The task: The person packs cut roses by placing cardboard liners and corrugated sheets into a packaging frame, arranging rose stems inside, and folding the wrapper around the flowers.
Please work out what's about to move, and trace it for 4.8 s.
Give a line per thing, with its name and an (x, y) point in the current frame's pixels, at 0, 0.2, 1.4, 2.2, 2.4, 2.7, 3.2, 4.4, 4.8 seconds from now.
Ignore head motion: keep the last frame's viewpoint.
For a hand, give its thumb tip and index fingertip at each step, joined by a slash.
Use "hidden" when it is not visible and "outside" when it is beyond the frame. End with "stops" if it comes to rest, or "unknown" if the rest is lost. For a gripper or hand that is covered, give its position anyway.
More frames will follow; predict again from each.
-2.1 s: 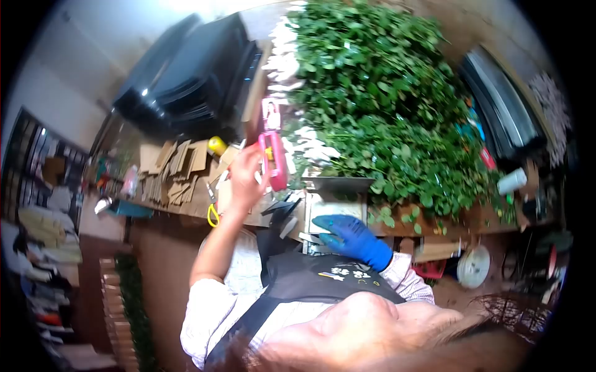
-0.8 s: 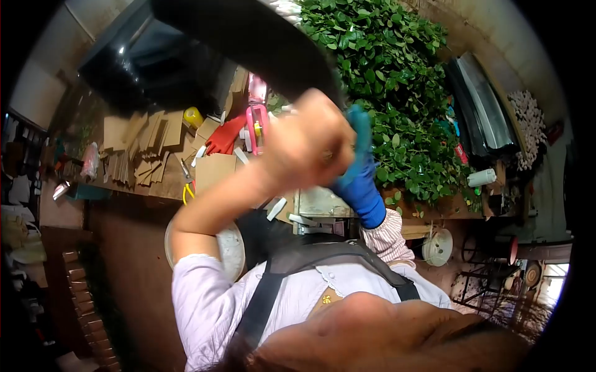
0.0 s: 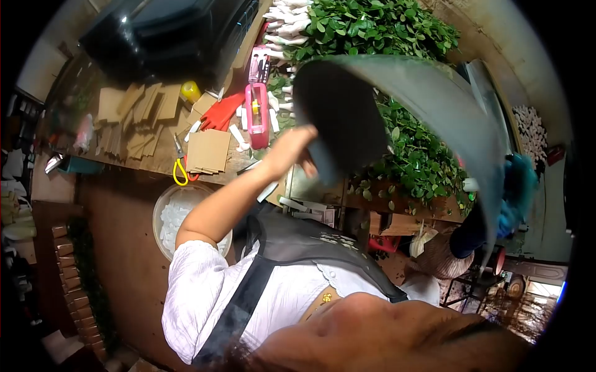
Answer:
dark corrugated wrapper with clear film: (377, 79) (348, 180) (322, 178) (332, 157) (330, 160) (315, 154) (330, 161) (376, 160) (380, 157)
brown cardboard liner: (209, 151) (209, 151) (209, 151) (207, 152) (228, 158) (230, 142) (312, 181) (304, 178) (301, 192)
leafy rose stem: hidden hidden hidden hidden hidden hidden hidden (378, 151) (373, 175)
left hand: (311, 129)/(320, 148) (334, 191)/(340, 224) (315, 196)/(321, 167) (315, 188)/(323, 171) (316, 191)/(324, 173) (318, 194)/(325, 174) (314, 189)/(325, 169) (306, 195)/(316, 180) (307, 198)/(313, 169)
right hand: (509, 184)/(523, 172) (420, 169)/(415, 152) (322, 156)/(321, 133) (216, 169)/(209, 144) (231, 170)/(223, 159) (233, 146)/(229, 136) (319, 177)/(314, 175) (382, 158)/(383, 148) (398, 184)/(396, 174)

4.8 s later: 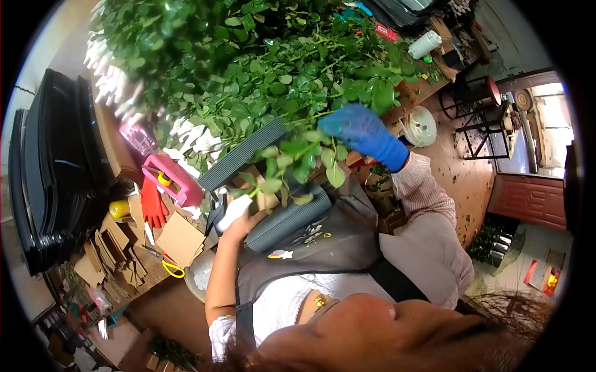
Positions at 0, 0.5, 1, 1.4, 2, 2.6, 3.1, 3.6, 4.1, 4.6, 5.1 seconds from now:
brown cardboard liner: (264, 199) (253, 184) (253, 184) (253, 184) (253, 184) (253, 184) hidden hidden hidden hidden hidden
leafy rose stem: (303, 154) (306, 176) (306, 176) (306, 176) (306, 176) (306, 176) hidden hidden hidden hidden hidden
leafy rose stem: hidden hidden (288, 92) (326, 155) hidden hidden hidden hidden hidden hidden hidden
leafy rose stem: hidden hidden hidden hidden (285, 69) (318, 75) (315, 155) hidden hidden hidden hidden
leafy rose stem: hidden hidden hidden hidden hidden hidden hidden (288, 118) (311, 153) (309, 166) hidden
leafy rose stem: hidden hidden hidden hidden hidden hidden hidden hidden hidden (267, 75) (288, 71)
left hand: (269, 213)/(251, 184) (268, 211)/(263, 200) (267, 213)/(262, 202) (258, 212)/(253, 195) (254, 217)/(250, 203) (261, 201)/(260, 193) (263, 202)/(241, 176) (255, 195)/(252, 183) (255, 195)/(234, 177) (254, 192)/(238, 178) (253, 187)/(246, 181)
right hand: (339, 134)/(326, 130) (320, 124)/(311, 112) (326, 93)/(311, 78) (345, 149)/(331, 149) (307, 61)/(296, 52) (362, 58)/(347, 43) (329, 147)/(316, 143) (305, 118)/(293, 114) (341, 130)/(328, 129) (276, 66)/(263, 58) (337, 64)/(325, 47)

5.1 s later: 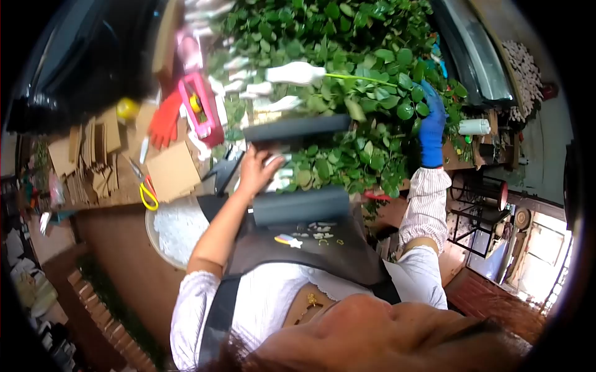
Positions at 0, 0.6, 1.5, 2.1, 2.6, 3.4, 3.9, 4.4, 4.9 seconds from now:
leafy rose stem: (372, 81) (356, 145) (331, 143) hidden hidden hidden hidden hidden hidden
white foam bud sleeves: hidden hidden hidden (249, 151) (247, 144) (249, 188) (264, 176) (245, 182) (254, 197)
left hand: (279, 159)/(274, 150) (280, 167)/(278, 154) (284, 165)/(283, 153) (250, 159)/(256, 160) (258, 152)/(255, 148) (252, 161)/(252, 168) (271, 176)/(264, 177) (234, 168)/(237, 175) (266, 187)/(258, 188)
right hand: (413, 101)/(415, 83) (395, 145)/(395, 132) (308, 160)/(309, 142) (296, 147)/(303, 133) (298, 147)/(304, 135) (300, 157)/(301, 134) (296, 171)/(300, 136) (298, 168)/(302, 138) (293, 183)/(297, 179)

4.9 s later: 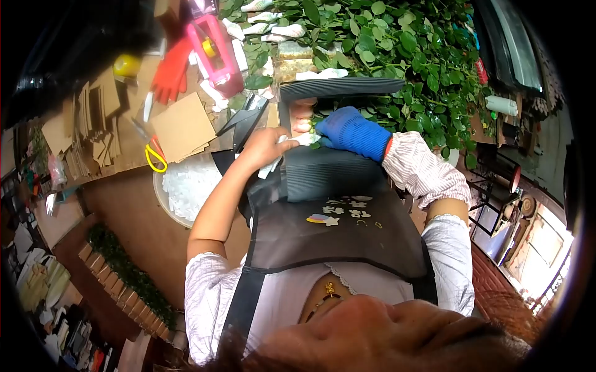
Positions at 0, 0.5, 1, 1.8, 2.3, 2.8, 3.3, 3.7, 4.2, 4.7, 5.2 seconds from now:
dark corrugated wrapper with clear film: (335, 149) (335, 149) (335, 149) (335, 149) (335, 149) (335, 149) (335, 149) (337, 140) (338, 146) (344, 140) (338, 171)
white foam bud sleeves: (279, 153) (174, 201) hidden hidden hidden hidden hidden hidden hidden hidden hidden
left hand: (294, 141)/(284, 142) (202, 183)/(192, 180) (303, 143)/(284, 101) (305, 125)/(290, 109) (303, 119)/(289, 99) (303, 113)/(296, 99) (301, 112)/(279, 86) (304, 109)/(278, 94) (157, 16)/(142, 21) unknown
right hand: (326, 139)/(330, 134) (322, 138)/(325, 137) (316, 132)/(321, 126) (301, 115)/(301, 97) (313, 109)/(305, 91) (322, 113)/(318, 100) (316, 104)/(303, 89) (325, 91)/(316, 61) (361, 111)/(355, 81) (373, 128)/(367, 104) (373, 102)/(371, 101)

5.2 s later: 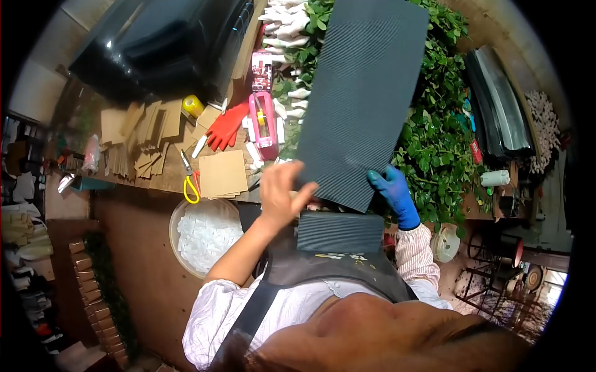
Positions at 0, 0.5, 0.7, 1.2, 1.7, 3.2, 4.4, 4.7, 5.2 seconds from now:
dark corrugated sheet: (363, 102) (378, 138) (373, 138) (357, 227) (337, 147) (344, 155) stops
brown cardboard liner: (223, 173) (223, 173) (223, 173) (223, 173) (223, 173) (325, 191) (329, 183) (329, 185) (330, 202)
leafy rose stem: hidden hidden hidden hidden hidden hidden (400, 136) (413, 152) (381, 190)
left hand: (314, 182)/(299, 166) (308, 188)/(296, 199) (307, 195)/(291, 200) (328, 200)/(331, 188) (330, 200)/(333, 178) (315, 199)/(321, 184) (325, 195)/(327, 190) (323, 198)/(326, 191) (327, 206)/(326, 173)
right hand: (369, 173)/(369, 174) (362, 204)/(364, 194) (341, 205)/(333, 196) (350, 203)/(346, 181) (305, 164)/(300, 147) (332, 190)/(340, 197) (400, 146)/(402, 136) (428, 160)/(426, 153) (390, 198)/(386, 191)

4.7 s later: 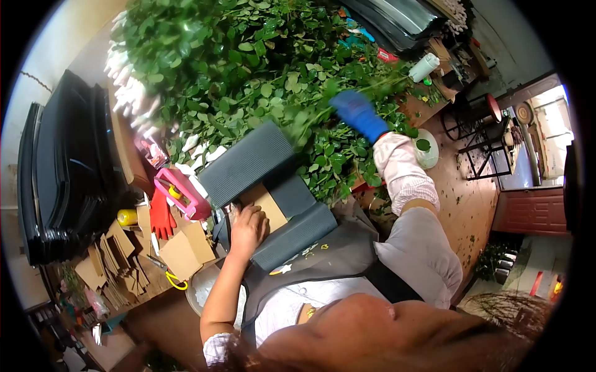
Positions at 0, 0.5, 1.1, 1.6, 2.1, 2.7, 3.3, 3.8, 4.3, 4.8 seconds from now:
brown cardboard liner: (263, 206) (272, 221) (272, 221) (272, 221) (272, 221) (272, 221) hidden hidden hidden hidden
leafy rose stem: (319, 113) (313, 172) (310, 180) (310, 180) hidden hidden hidden hidden hidden hidden
leafy rose stem: hidden hidden (285, 99) (289, 122) (323, 160) (311, 172) hidden hidden hidden hidden
leafy rose stem: hidden hidden hidden hidden hidden (304, 114) (314, 179) (322, 188) stops
leafy rose stem: hidden hidden hidden hidden hidden hidden hidden (291, 106) (283, 111) (276, 76)
left hand: (266, 221)/(263, 214) (272, 226)/(250, 201) (266, 224)/(259, 211) (264, 223)/(257, 209) (260, 219)/(245, 198) (266, 222)/(262, 208) (259, 219)/(256, 205) stops
right hand: (339, 108)/(332, 104) (326, 173)/(318, 169) (306, 85)/(300, 79) (337, 98)/(325, 85) (355, 148)/(346, 143) (312, 117)/(308, 110) (344, 170)/(321, 170) (304, 105)/(295, 99) (303, 114)/(294, 110) (291, 75)/(283, 66)

